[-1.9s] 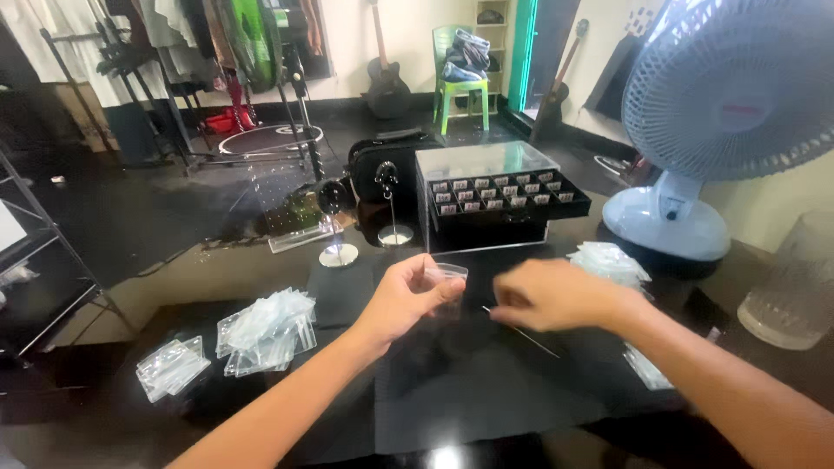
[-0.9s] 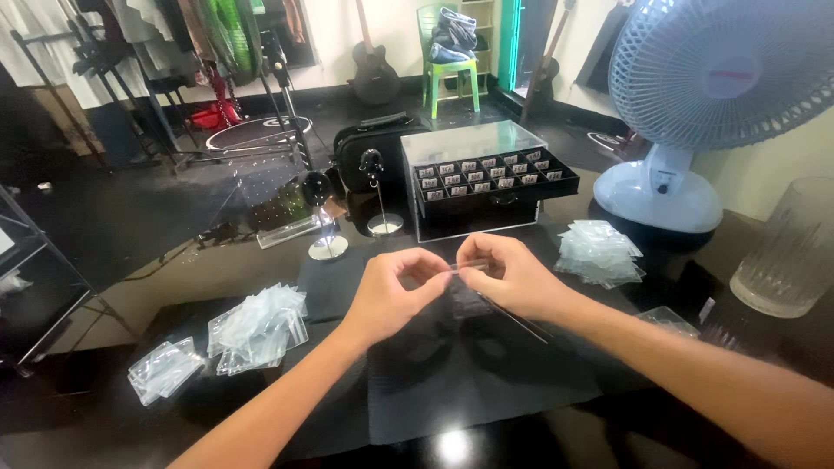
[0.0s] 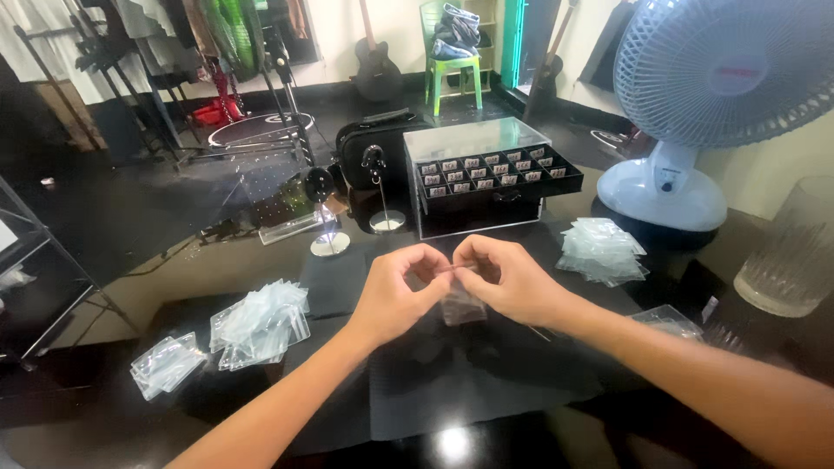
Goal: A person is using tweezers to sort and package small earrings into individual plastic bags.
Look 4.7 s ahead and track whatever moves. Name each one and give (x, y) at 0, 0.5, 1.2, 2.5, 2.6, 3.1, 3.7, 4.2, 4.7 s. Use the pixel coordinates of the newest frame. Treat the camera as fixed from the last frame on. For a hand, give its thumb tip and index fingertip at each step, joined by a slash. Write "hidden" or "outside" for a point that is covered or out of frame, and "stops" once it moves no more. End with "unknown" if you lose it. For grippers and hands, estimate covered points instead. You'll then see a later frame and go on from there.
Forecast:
small clear zip bag: (463, 296) (455, 292) (558, 209) hidden hidden hidden hidden hidden hidden
small clear zip bag: hidden hidden hidden hidden hidden (259, 296) (440, 310) (441, 324) (447, 321)
left hand: (455, 277)/(448, 280) (452, 271)/(448, 271) (445, 262)/(455, 256) (254, 320)/(265, 302) (243, 323)/(261, 303) (261, 269)/(257, 276) (454, 280)/(444, 265) (451, 297)/(452, 291) (460, 303)/(446, 293)
right hand: (462, 276)/(456, 277) (461, 271)/(456, 269) (571, 180)/(565, 183) (519, 288)/(532, 297) (518, 292)/(527, 297) (516, 293)/(524, 301) (455, 283)/(457, 298) (456, 293)/(456, 311) (460, 305)/(463, 314)

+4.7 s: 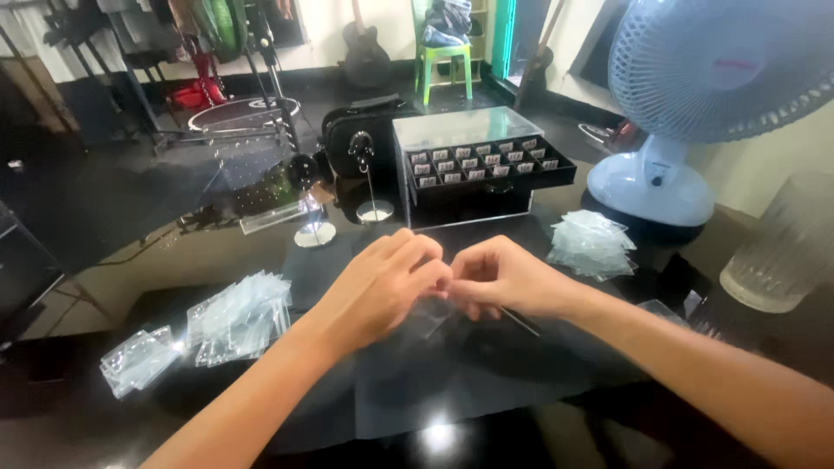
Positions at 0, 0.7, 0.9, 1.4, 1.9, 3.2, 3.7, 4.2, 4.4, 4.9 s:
metal tweezers: (516, 319) (516, 319) (516, 319) (516, 319) (496, 275) (534, 140) (533, 144) (536, 143) (540, 138) (512, 170)
small clear zip bag: (434, 310) (440, 289) (439, 288) (441, 275) (433, 257) (427, 267) (431, 271) (432, 272) (432, 272) (427, 267)
tiny silver earring: hidden hidden hidden hidden hidden hidden hidden hidden (497, 170) (466, 206)
left hand: (448, 292)/(433, 282) (456, 300)/(456, 264) (453, 303)/(450, 266) (452, 288)/(450, 251) (438, 275)/(441, 224) (439, 278)/(435, 247) (444, 284)/(439, 253) (446, 286)/(440, 255) (445, 286)/(440, 254) (445, 274)/(434, 254)
right hand: (448, 294)/(450, 303) (447, 279)/(459, 286) (447, 287)/(460, 288) (451, 274)/(459, 282) (482, 262)/(480, 266) (541, 130)/(551, 138) (538, 137)/(548, 145) (539, 134)/(549, 143) (548, 126)/(558, 136) (522, 152)/(532, 167)

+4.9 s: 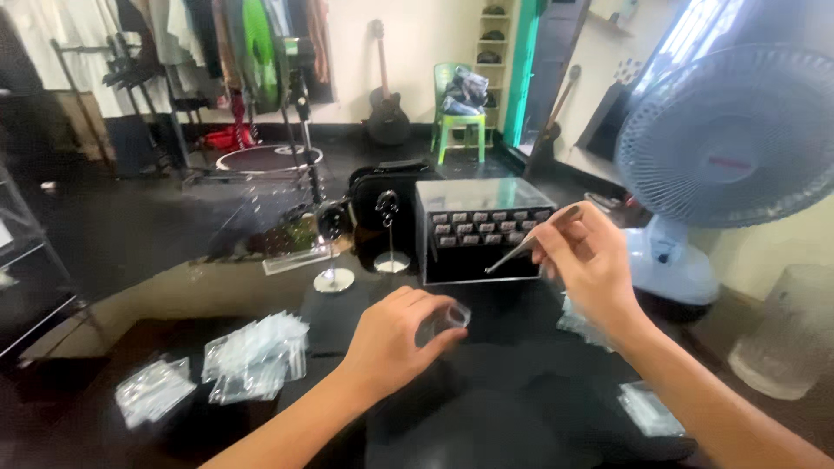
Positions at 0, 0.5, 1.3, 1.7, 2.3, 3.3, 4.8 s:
metal tweezers: (532, 242) (524, 255) (510, 382) stops
small clear zip bag: (447, 323) (446, 324) (464, 350) (474, 342) (479, 347) (471, 340) hidden
left hand: (463, 332)/(453, 312) (469, 335)/(440, 318) (477, 330)/(455, 328) (459, 323)/(461, 322) (462, 327)/(459, 330) (463, 325)/(456, 324) (353, 310)/(339, 321)
right hand: (540, 226)/(549, 240) (517, 251)/(514, 253) (462, 320)/(460, 319) (476, 316)/(473, 317) (469, 328)/(464, 327) (469, 318)/(467, 317) (569, 295)/(598, 302)

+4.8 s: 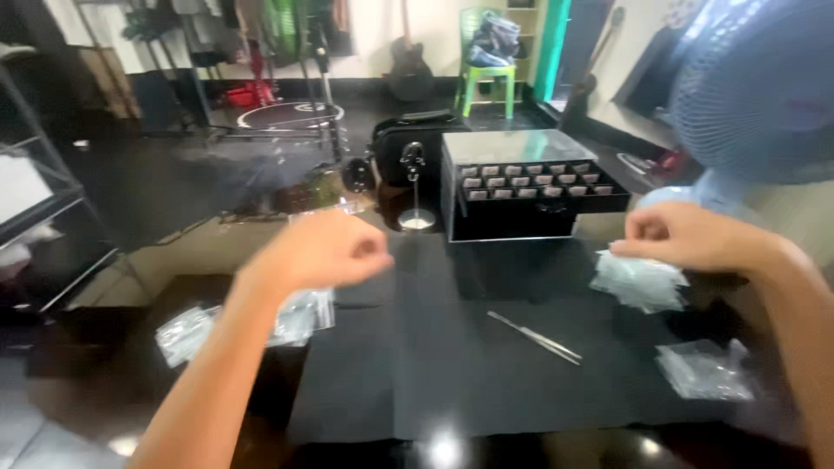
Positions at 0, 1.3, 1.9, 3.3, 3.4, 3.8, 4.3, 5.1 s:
metal tweezers: (534, 337) (534, 337) (534, 337) (534, 337) (534, 337) (534, 337) (534, 335) (610, 163)
small clear zip bag: hidden (365, 305) (498, 289) (492, 303) (492, 295) (485, 279) (463, 261) (464, 269)
left hand: (383, 261)/(368, 272) (370, 293)/(368, 287) (507, 268)/(513, 261) (493, 323)/(510, 287) (491, 320)/(507, 280) (494, 290)/(498, 262) (476, 268)/(475, 244) (474, 280)/(477, 255)
right hand: (610, 251)/(642, 259) (516, 312)/(514, 316) (513, 266)/(512, 296) (508, 299)/(502, 302) (506, 297)/(501, 300) (523, 271)/(505, 282) (530, 338)/(538, 337) (610, 163)/(601, 168)

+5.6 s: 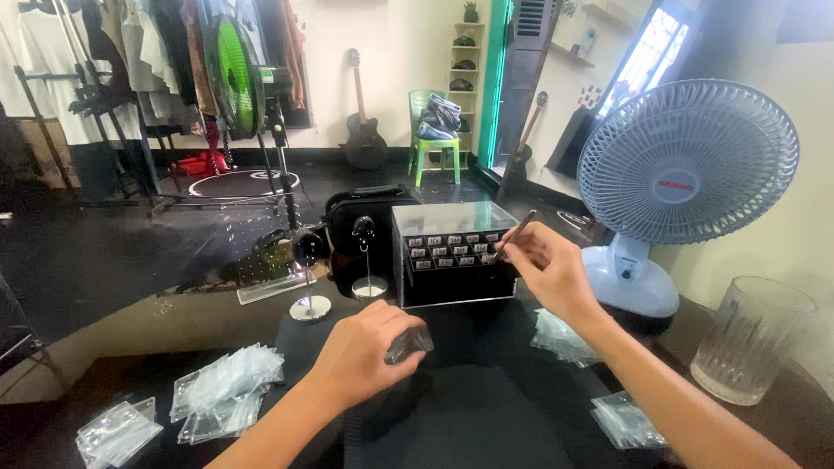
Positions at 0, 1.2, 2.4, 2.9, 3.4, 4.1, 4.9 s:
metal tweezers: (513, 236) (464, 292) (476, 378) stops
small clear zip bag: (409, 344) (428, 345) (444, 367) (452, 368) (444, 369) (445, 366) (445, 360)
tiny silver earring: (486, 259) (438, 330) hidden hidden hidden hidden hidden
left hand: (419, 355)/(421, 330) (451, 356)/(436, 325) (438, 340)/(437, 339) (442, 335)/(444, 343) (440, 342)/(438, 342) stops
right hand: (509, 249)/(503, 242) (457, 303)/(451, 294) (452, 341)/(449, 341) (449, 344)/(449, 343) (448, 343)/(444, 341) stops

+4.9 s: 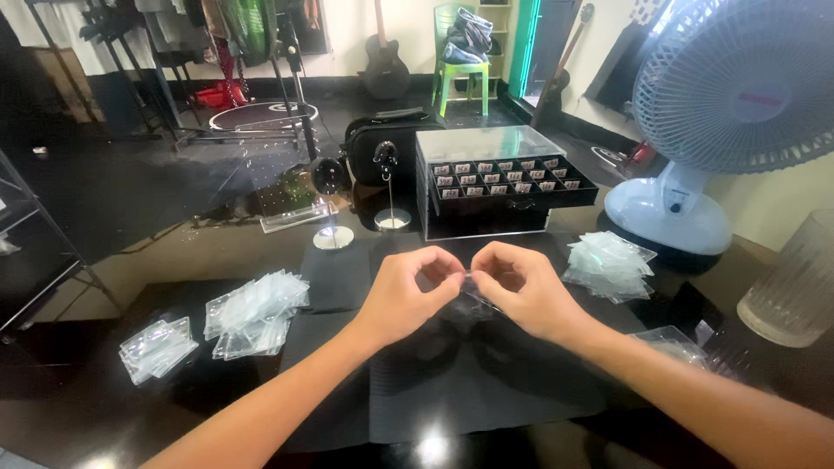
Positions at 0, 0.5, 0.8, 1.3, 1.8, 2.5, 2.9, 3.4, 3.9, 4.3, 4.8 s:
small clear zip bag: (472, 294) (470, 298) (474, 285) (469, 278) (481, 290) (612, 251) hidden hidden hidden hidden hidden
small clear zip bag: hidden hidden hidden hidden hidden hidden hidden hidden (236, 292) (366, 268) (462, 312)
left hand: (467, 276)/(462, 277) (466, 274)/(464, 275) (459, 266)/(456, 268) (456, 260)/(454, 262) (469, 275)/(470, 274) (456, 281)/(465, 285) (448, 294)/(449, 285) (234, 322)/(244, 288) (235, 308)/(231, 284) (391, 268)/(385, 265) (472, 301)/(473, 283)
right hand: (474, 278)/(468, 278) (475, 278)/(471, 276) (479, 267)/(474, 267) (483, 262)/(477, 262) (484, 268)/(479, 258) (604, 233)/(614, 229) (606, 232)/(612, 225) (521, 293)/(536, 299) (520, 295)/(517, 295) (489, 284)/(483, 290) (477, 296)/(475, 307)

